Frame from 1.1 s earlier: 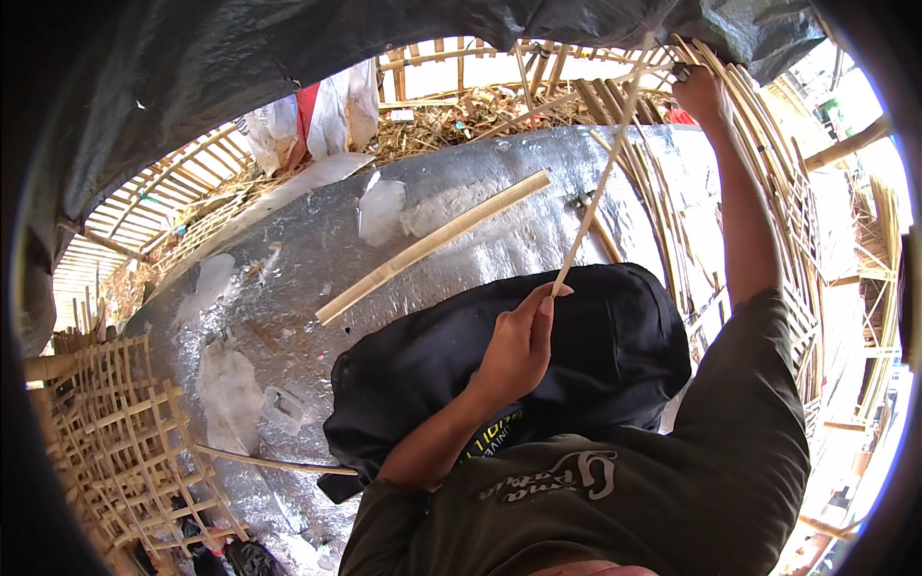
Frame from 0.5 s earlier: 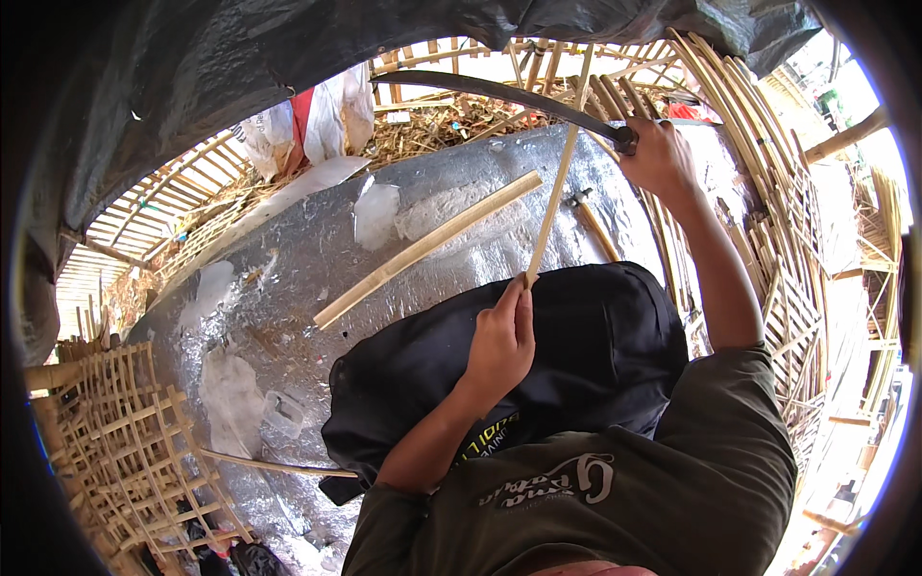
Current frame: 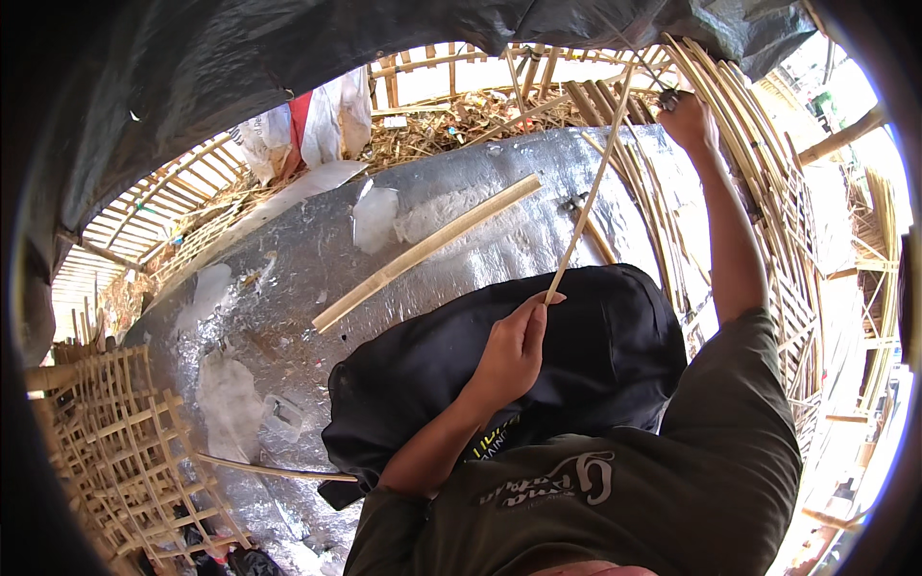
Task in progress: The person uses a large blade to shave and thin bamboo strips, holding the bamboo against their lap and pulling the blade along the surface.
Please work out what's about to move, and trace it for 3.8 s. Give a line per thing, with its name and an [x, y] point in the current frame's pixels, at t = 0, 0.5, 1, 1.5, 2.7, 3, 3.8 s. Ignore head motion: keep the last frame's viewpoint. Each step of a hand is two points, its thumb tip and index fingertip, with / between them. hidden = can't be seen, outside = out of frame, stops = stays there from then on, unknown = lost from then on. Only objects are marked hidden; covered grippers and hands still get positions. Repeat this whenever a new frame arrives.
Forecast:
long dark machete: [640, 60] [515, 116] [663, 68] [546, 114] [717, 231] [734, 306] [692, 301]
thin bamboo strip: [595, 187] [568, 237] [594, 236] [581, 197] [518, 251] [495, 235] [512, 301]
left hand: [540, 306]/[557, 298] [538, 302]/[566, 307] [548, 309]/[568, 307] [542, 304]/[551, 289] [512, 279]/[532, 284] [500, 277]/[511, 276] [528, 331]/[541, 325]
right hand: [664, 109]/[670, 105] [640, 167]/[636, 153] [687, 122]/[690, 116] [656, 175]/[655, 160] [706, 314]/[709, 320] [699, 369]/[704, 373] [663, 351]/[670, 359]

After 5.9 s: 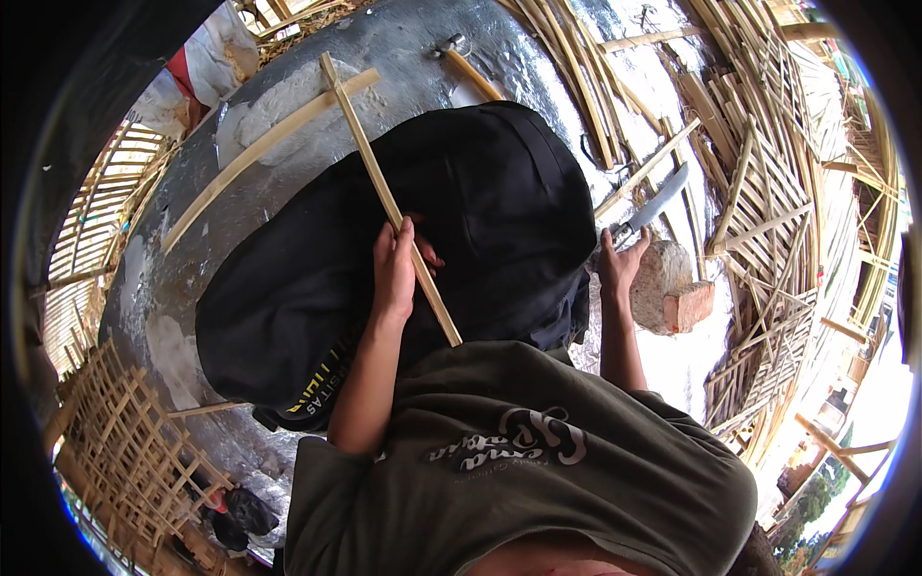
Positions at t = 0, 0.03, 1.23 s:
thin bamboo strip: [386, 199] [386, 200] [401, 184]
left hand: [406, 217]/[422, 222] [406, 217]/[421, 222] [245, 176]/[222, 156]
right hand: [610, 229]/[643, 224] [608, 229]/[643, 220] [355, 91]/[402, 62]

